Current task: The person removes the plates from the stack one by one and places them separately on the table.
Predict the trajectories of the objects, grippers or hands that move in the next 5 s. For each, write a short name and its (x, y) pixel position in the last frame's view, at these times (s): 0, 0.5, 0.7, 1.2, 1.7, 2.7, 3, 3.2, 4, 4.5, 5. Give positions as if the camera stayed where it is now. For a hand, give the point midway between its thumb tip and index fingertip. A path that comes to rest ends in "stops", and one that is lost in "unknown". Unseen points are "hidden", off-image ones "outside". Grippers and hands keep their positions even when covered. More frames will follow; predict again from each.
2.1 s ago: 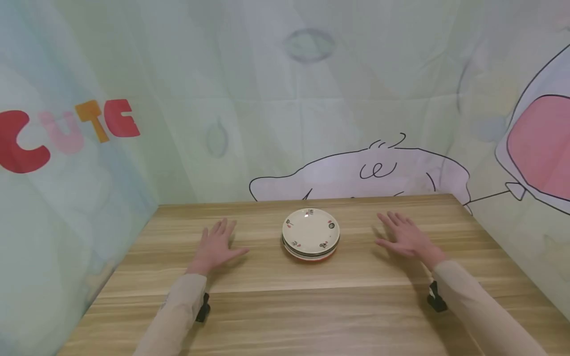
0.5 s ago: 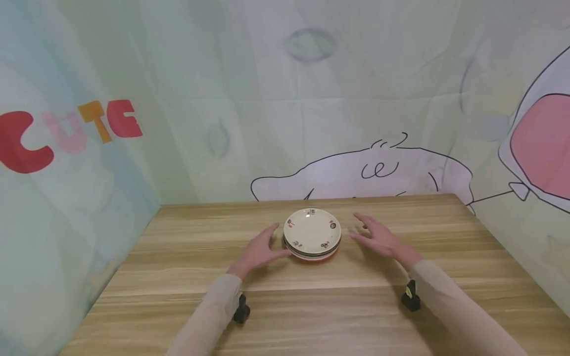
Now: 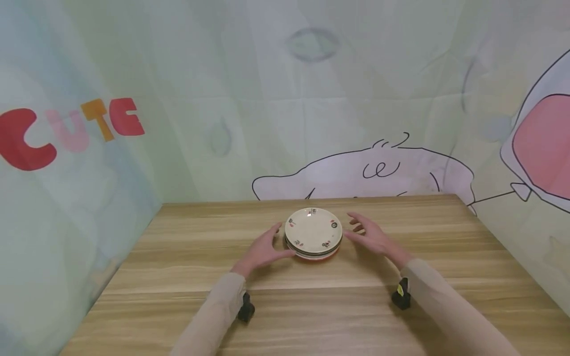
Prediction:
cream plate with small floral motifs: (313, 229) (313, 229) (313, 229) (313, 229) (313, 230) (316, 230) (317, 231) (319, 231) (321, 228) (328, 227) (338, 225)
right hand: (334, 222) (326, 226) (324, 227) (322, 227) (322, 227) (328, 225) (327, 225) (329, 224) (333, 221) (339, 220) (349, 218)

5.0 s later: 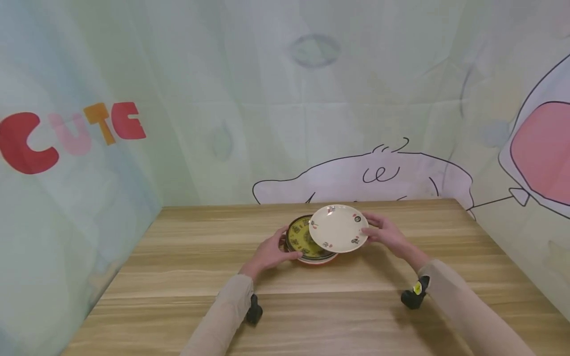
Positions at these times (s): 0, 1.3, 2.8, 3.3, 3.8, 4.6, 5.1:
cream plate with small floral motifs: (338, 228) (367, 227) (374, 237) stops
right hand: (350, 221) (379, 222) (384, 234) (382, 237) (382, 238) (382, 238) (387, 232)

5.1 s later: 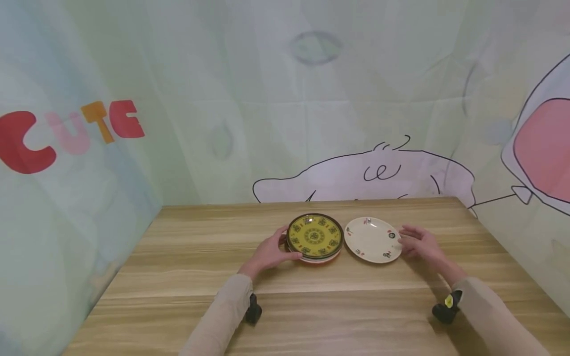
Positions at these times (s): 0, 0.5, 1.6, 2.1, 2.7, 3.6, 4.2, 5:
yellow patterned plate with dark rim: (314, 236) (314, 236) (314, 236) (314, 236) (315, 236) (318, 237) (324, 235) (330, 232)
right hand: (388, 231) (374, 223) (334, 228) (328, 230) (325, 230) (329, 229) (334, 226) (339, 223)

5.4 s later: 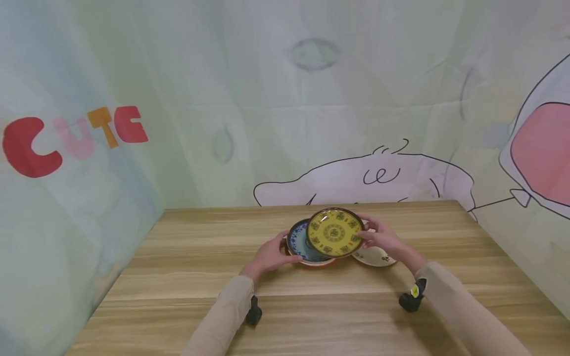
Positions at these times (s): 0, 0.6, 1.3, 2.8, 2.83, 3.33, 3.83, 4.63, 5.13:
yellow patterned plate with dark rim: (335, 232) (357, 227) (383, 227) (425, 234) (426, 234) (430, 238) stops
right hand: (346, 224) (369, 221) (395, 223) (438, 235) (439, 236) (442, 243) stops

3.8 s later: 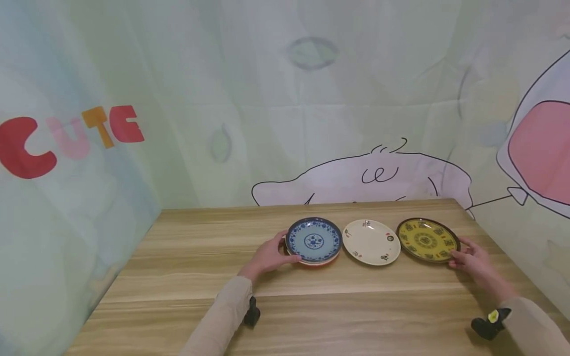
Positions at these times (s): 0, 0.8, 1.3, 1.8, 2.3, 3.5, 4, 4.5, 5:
right hand: (440, 245) (442, 245) (443, 244) (438, 234) (402, 228) (336, 232) (327, 233) stops

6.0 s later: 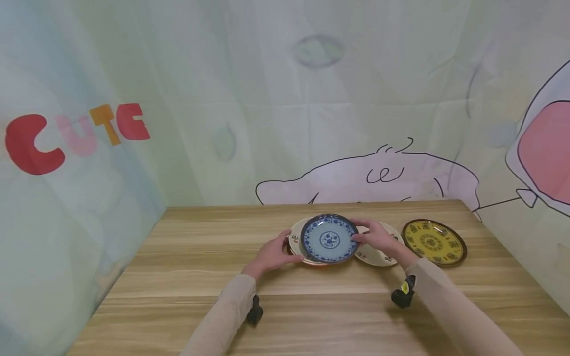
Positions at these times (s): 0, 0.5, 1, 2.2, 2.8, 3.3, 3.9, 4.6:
blue floral patterned plate: (330, 239) (332, 240) (344, 239) (380, 254) (396, 269) (398, 285) (397, 296) (398, 301)
right hand: (338, 228) (341, 228) (353, 227) (389, 241) (403, 252) (402, 265) (400, 274) (399, 275)

